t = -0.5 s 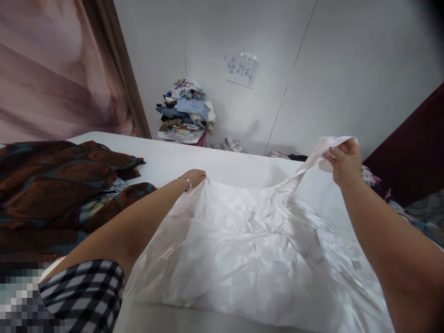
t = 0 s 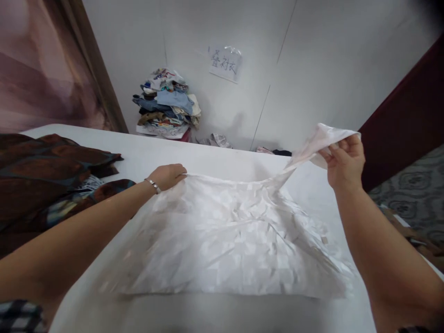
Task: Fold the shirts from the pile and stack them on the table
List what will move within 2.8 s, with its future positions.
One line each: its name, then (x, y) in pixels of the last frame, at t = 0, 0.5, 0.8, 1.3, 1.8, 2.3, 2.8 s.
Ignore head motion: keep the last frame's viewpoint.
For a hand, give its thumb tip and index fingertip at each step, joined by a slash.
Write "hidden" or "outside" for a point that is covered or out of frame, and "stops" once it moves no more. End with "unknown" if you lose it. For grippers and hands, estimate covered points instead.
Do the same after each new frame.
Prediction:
white satin shirt: (236, 236) (240, 250) (238, 257) (234, 286) (225, 239) (227, 239) (218, 240)
right hand: (327, 150)/(342, 135) (380, 231)/(405, 207) (399, 243)/(437, 216) (263, 219)/(250, 208) (282, 208)/(275, 198) (280, 205)/(276, 206) (277, 202)/(274, 201)

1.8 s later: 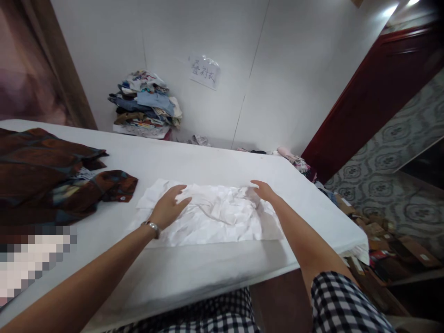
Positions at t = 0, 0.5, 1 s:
left hand: (191, 197)/(187, 188) (188, 187)/(190, 189) (160, 193)/(160, 188)

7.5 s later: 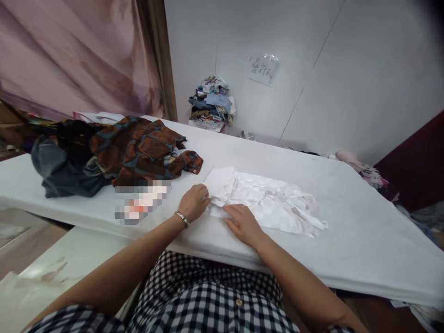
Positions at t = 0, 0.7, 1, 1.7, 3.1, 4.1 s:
white satin shirt: (258, 199) (254, 199) (252, 197) (269, 201) (267, 204) (289, 175)
left hand: (208, 199)/(208, 199) (209, 194)/(206, 191) (208, 188)/(203, 184) (242, 190)/(238, 186) (255, 177)/(253, 169) (280, 151)/(275, 153)
right hand: (226, 221)/(220, 210) (221, 221)/(219, 217) (215, 209)/(218, 195) (268, 199)/(257, 198) (292, 231)/(289, 231) (311, 189)/(307, 186)

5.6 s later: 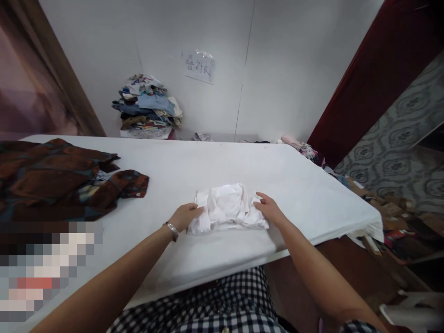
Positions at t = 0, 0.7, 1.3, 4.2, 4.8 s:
white satin shirt: (228, 208) (226, 207) (223, 202) hidden (291, 170)
left hand: (205, 208)/(198, 216) (209, 207)/(202, 204) (206, 203)/(197, 191) unknown
right hand: (254, 202)/(255, 193) (250, 204)/(253, 191) (256, 194)/(260, 185) unknown

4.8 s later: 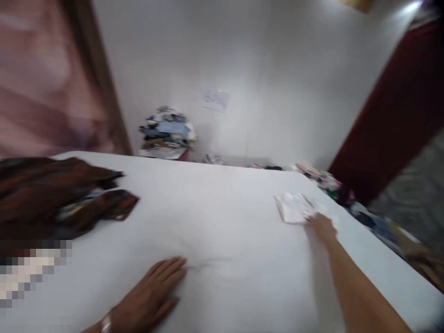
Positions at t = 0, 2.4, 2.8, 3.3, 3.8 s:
brown and teal patterned shirt: (52, 199) (185, 228) (193, 226) (182, 230) (178, 233)
left hand: (172, 293)/(190, 273) (235, 254)/(238, 246) (153, 257)/(155, 251) (91, 247)/(97, 235) (146, 304)/(159, 265)

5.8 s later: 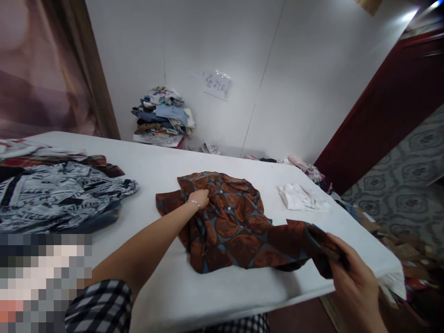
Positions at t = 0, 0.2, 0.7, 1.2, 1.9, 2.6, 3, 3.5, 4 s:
brown and teal patterned shirt: (229, 225) (231, 218) (206, 209) (203, 209) (200, 234) (206, 238) (215, 215) (207, 216) (200, 217)
left hand: (210, 196)/(207, 195) (187, 174)/(186, 175) (163, 188)/(160, 188) (204, 240)/(207, 227) (165, 247)/(181, 236) (226, 195)/(219, 191) unknown
right hand: (328, 252)/(326, 235) (319, 219)/(319, 204) (275, 216)/(273, 201) (283, 218)/(281, 208) (286, 222)/(284, 214) (266, 245)/(266, 221) (284, 194)/(288, 185) (259, 237)/(254, 227) (211, 276)/(206, 281)

